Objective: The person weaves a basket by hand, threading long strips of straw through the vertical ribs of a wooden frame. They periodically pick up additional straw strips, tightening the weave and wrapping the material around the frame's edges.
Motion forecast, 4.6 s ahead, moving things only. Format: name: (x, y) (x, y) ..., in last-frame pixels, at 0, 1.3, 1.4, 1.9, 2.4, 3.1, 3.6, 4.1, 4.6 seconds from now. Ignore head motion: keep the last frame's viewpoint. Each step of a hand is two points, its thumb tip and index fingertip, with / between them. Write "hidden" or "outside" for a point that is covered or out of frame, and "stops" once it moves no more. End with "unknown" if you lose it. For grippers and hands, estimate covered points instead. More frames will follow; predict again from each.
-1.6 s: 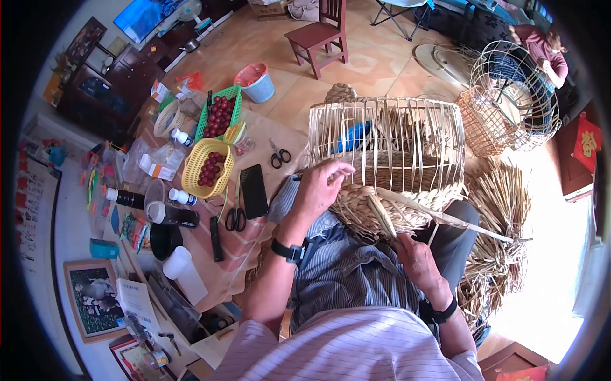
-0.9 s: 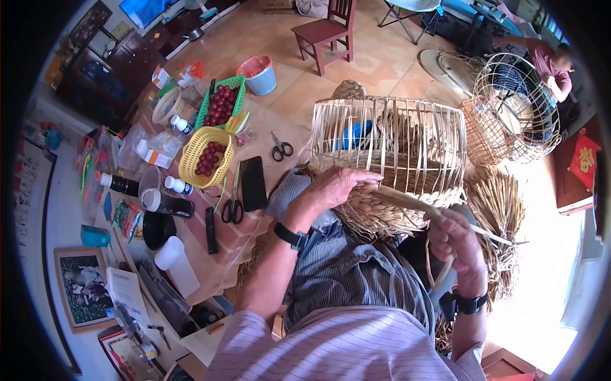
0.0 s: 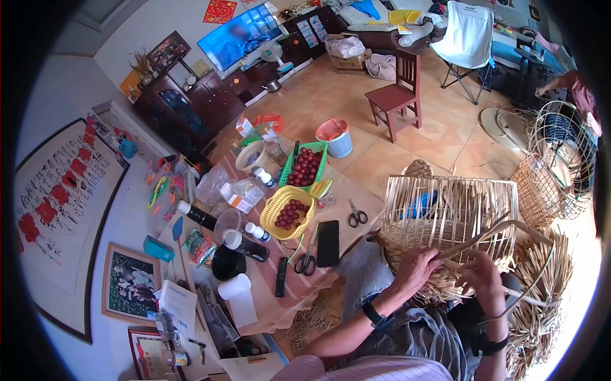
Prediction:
partly woven straw basket: (449, 233) (447, 237) (447, 235) (448, 237) (449, 235) (454, 236) (455, 235) (462, 232) (462, 230)
long straw strip: (492, 231) (436, 175) (435, 173) (420, 185) (451, 207) (500, 237) (489, 249) (512, 245) (517, 252)
left hand: (440, 261)/(436, 257) (441, 251)/(433, 255) (441, 250)/(432, 255) (443, 248)/(437, 252) (444, 248)/(436, 251) (440, 253)/(441, 250) (440, 262)/(446, 246) (448, 256)/(450, 252) (445, 257)/(448, 252)
right hand: (464, 270)/(470, 253) (449, 203)/(452, 205) (448, 203)/(451, 205) (459, 219)/(459, 208) (472, 260)/(478, 255) (494, 244)/(499, 240) (480, 296)/(477, 282) (507, 245)/(498, 257) (503, 269)/(492, 273)

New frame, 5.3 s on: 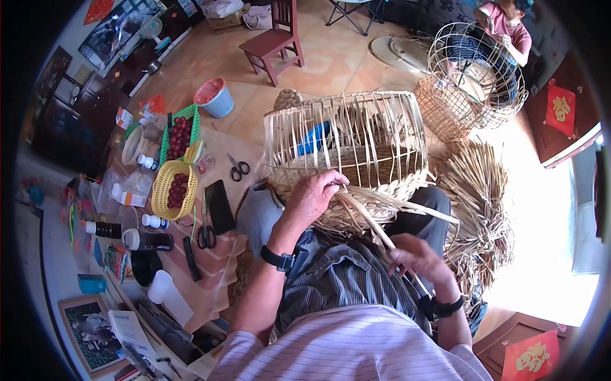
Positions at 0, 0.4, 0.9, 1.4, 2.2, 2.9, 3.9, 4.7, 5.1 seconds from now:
long straw strip: (384, 236) (416, 200) (406, 161) (340, 129) (341, 187) (325, 183) (402, 181) (413, 159) (404, 160)
left hand: (338, 190)/(345, 180) (340, 200)/(352, 183) (347, 188)/(347, 178) (354, 213)/(350, 174) (355, 206)/(350, 187) (355, 205)/(354, 186) (357, 209)/(357, 173) (366, 183)/(350, 193) (365, 183)/(351, 197)
right hand: (394, 249)/(388, 244) (467, 213)/(442, 223) (373, 174)/(371, 168) (348, 162)/(355, 156) (353, 189)/(357, 184) (357, 190)/(356, 181) (425, 186)/(434, 189) (412, 168)/(417, 168) (408, 172)/(412, 180)

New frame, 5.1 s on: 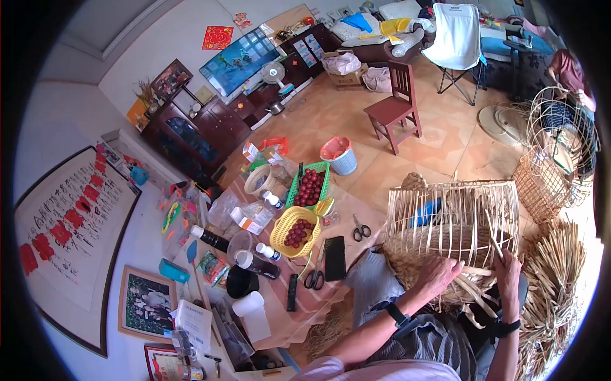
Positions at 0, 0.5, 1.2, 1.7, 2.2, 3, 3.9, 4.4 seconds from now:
long straw strip: (478, 299) (478, 299) (458, 283) (505, 246) (483, 215) (421, 190) (439, 212) (441, 223)
long straw strip: (496, 246) (484, 237) (481, 248) (484, 293) stops
left hand: (463, 262)/(450, 273) (442, 256)/(428, 266) (430, 267)/(440, 257) (440, 268)/(437, 257) (441, 262)/(436, 260) (440, 263)/(436, 264) (445, 255)/(439, 258) (446, 259)/(440, 258)
right hand: (499, 256)/(501, 263) (481, 257)/(484, 262) (452, 312)/(453, 308) (538, 264)/(518, 267) (460, 230)/(459, 229) (444, 218)/(449, 223) (465, 243)/(470, 241) (462, 283)/(468, 283)

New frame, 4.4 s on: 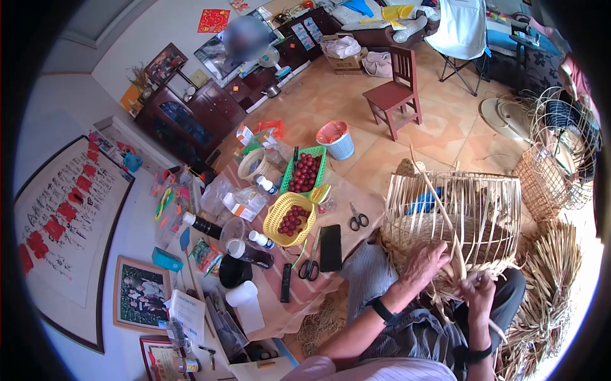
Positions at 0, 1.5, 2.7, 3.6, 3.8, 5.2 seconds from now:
long straw strip: (446, 219) (460, 253) (523, 316) stops
long straw strip: (495, 326) (495, 326) (475, 294) (471, 193) (444, 191) (506, 275)
left hand: (447, 254)/(441, 253) (442, 263)/(451, 258) (445, 274)/(449, 261) (449, 258)/(446, 251) (450, 257)/(445, 255) (450, 268)/(463, 261)
right hand: (462, 280)/(468, 281) (479, 287)/(468, 292) (524, 305)/(503, 315) (459, 207)/(456, 210) (461, 214)/(456, 214) (517, 271)/(508, 274)

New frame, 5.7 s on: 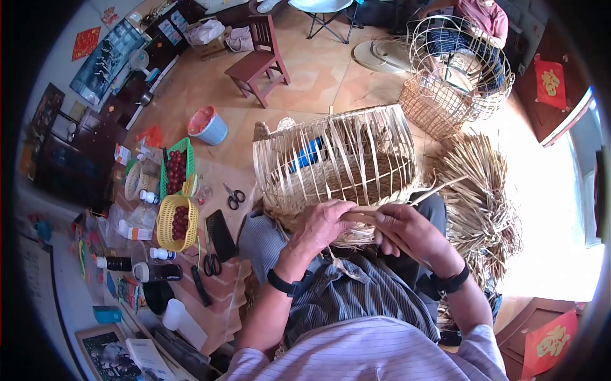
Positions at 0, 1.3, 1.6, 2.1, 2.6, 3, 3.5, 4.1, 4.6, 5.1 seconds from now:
long straw strip: (396, 238) (393, 174) (382, 145) (321, 152) (312, 149) (298, 198) (298, 165) (292, 193) (296, 212) (286, 191)
long straw strip: (430, 193) (427, 209) stops
left hand: (353, 224)/(354, 205) (350, 213)/(348, 203) (350, 207)/(346, 199) (343, 198)/(342, 202) (344, 200)/(344, 198) (347, 201)/(345, 202) (347, 202)/(344, 203) (346, 202)/(345, 205) (348, 201)/(343, 208) (347, 202)/(345, 200)
right hand: (379, 218)/(370, 226) (362, 202)/(362, 187) (353, 191)/(355, 185) (351, 176)/(350, 178) (336, 169)/(348, 174) (349, 183)/(348, 173) (350, 176)/(346, 168) stops

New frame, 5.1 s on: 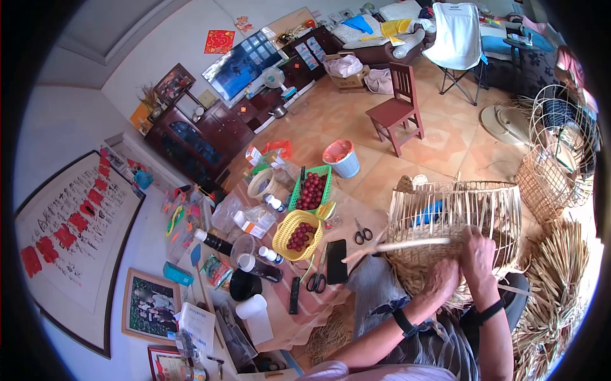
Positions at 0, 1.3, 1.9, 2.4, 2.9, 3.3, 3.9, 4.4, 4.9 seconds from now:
long straw strip: (415, 243) (463, 249) (467, 249) (479, 266) (497, 279) (508, 290) (520, 288) stops
long straw strip: (513, 289) (513, 289) (513, 289) (513, 289) (513, 289) (513, 289) (471, 294) (492, 284) (512, 261)
left hand: (457, 266)/(456, 264) (459, 272)/(458, 271) (466, 275)/(460, 274) (465, 274)/(460, 274) (462, 276)/(459, 278) (448, 272)/(462, 262) (455, 273)/(468, 264) (464, 283)/(464, 273) (462, 282)/(466, 271)
right hand: (468, 248)/(467, 237) (487, 272)/(494, 264) (482, 276)/(482, 280) (494, 289)/(486, 298) (529, 281)/(518, 280) (489, 294)/(494, 291) (474, 290)/(482, 283) (517, 280)/(511, 276) (503, 266)/(498, 264)

